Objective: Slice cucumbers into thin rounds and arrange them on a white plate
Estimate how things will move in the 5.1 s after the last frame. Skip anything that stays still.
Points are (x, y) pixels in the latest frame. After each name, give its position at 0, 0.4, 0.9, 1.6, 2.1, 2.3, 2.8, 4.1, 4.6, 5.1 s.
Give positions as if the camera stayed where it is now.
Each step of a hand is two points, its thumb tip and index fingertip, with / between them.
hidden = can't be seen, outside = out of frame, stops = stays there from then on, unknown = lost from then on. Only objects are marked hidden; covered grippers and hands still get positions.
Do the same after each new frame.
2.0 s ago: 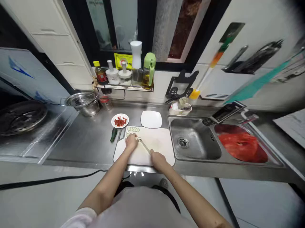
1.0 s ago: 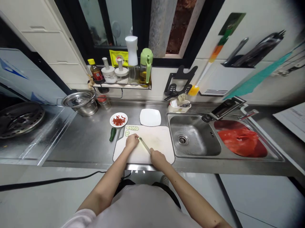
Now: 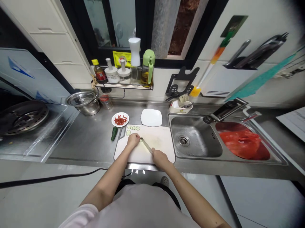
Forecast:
kitchen knife: (148, 147) (149, 148) (153, 147) (154, 146) (155, 145) (155, 144) (155, 145) (149, 144) stops
cucumber slice: (141, 139) (140, 138) (128, 135) stops
cucumber slice: hidden hidden hidden hidden hidden hidden (139, 127) (140, 138) stops
left hand: (139, 138)/(139, 138) (137, 138)/(138, 137) (126, 135)/(126, 134) (126, 136)/(127, 134) (128, 133)/(129, 131) (134, 129)/(135, 127) (138, 128)/(139, 127) (137, 136)/(138, 134) stops
right hand: (155, 154)/(153, 153) (156, 155)/(155, 155) (159, 153)/(159, 155) (159, 153)/(159, 154) (160, 151)/(160, 152) (160, 151)/(159, 152) (161, 152)/(160, 153) (156, 152)/(156, 152) (155, 152)/(154, 152) (156, 152)/(153, 150)

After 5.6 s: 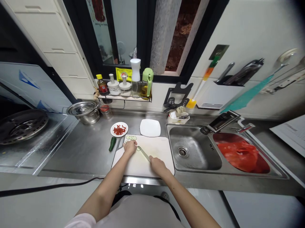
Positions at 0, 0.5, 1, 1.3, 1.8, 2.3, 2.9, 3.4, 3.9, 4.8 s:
kitchen knife: (145, 155) (145, 154) (147, 156) (147, 156) (146, 155) (146, 155) (146, 156) (145, 155) (145, 155) (151, 158)
right hand: (154, 161)/(150, 160) (153, 162)/(150, 160) (155, 164)/(152, 163) (156, 164)/(153, 163) (154, 163)/(151, 161) (154, 163)/(150, 161) (154, 164)/(151, 163) (153, 163)/(150, 162) (152, 162)/(150, 161) (157, 165)/(156, 166)

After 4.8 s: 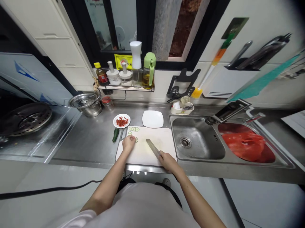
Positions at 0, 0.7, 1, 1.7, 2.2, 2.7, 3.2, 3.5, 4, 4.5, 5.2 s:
cucumber slice: (136, 140) (129, 139) stops
cucumber slice: (137, 129) (137, 129) (137, 129) (137, 129) (137, 129) (143, 141) stops
left hand: (135, 139)/(135, 139) (126, 139)/(128, 139) (126, 139)/(128, 139) (136, 130)/(136, 127) (137, 129)/(137, 128) (141, 140)/(142, 139) stops

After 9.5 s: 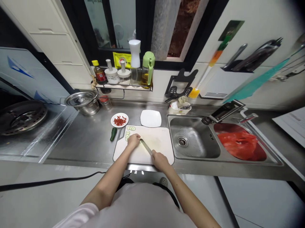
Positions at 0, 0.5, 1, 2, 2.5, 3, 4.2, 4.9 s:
kitchen knife: (147, 148) (152, 148) (151, 147) (156, 145) (157, 145) (151, 145) (147, 146) (148, 146)
cucumber slice: (141, 140) (134, 141) (127, 141) hidden hidden hidden hidden hidden
cucumber slice: (133, 129) (133, 129) (133, 129) (134, 128) (135, 129) (141, 137) stops
left hand: (139, 139)/(140, 137) (131, 142)/(133, 140) (124, 141)/(125, 139) (133, 129)/(133, 126) (132, 129)/(134, 128) (139, 135)/(141, 135) stops
right hand: (153, 155)/(153, 155) (157, 155)/(157, 156) (156, 154)/(157, 155) (159, 153)/(158, 147) (160, 151)/(161, 154) (157, 153)/(157, 154) (155, 156)/(153, 155) (156, 156)/(153, 154)

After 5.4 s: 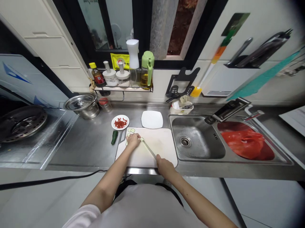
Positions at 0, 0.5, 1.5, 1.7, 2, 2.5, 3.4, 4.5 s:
right hand: (160, 164)/(158, 160) (157, 160)/(155, 157) (158, 162)/(156, 158) (157, 160)/(155, 157) (156, 160)/(155, 156) (156, 159)/(155, 157) (156, 159)/(156, 157) (161, 160)/(161, 160)

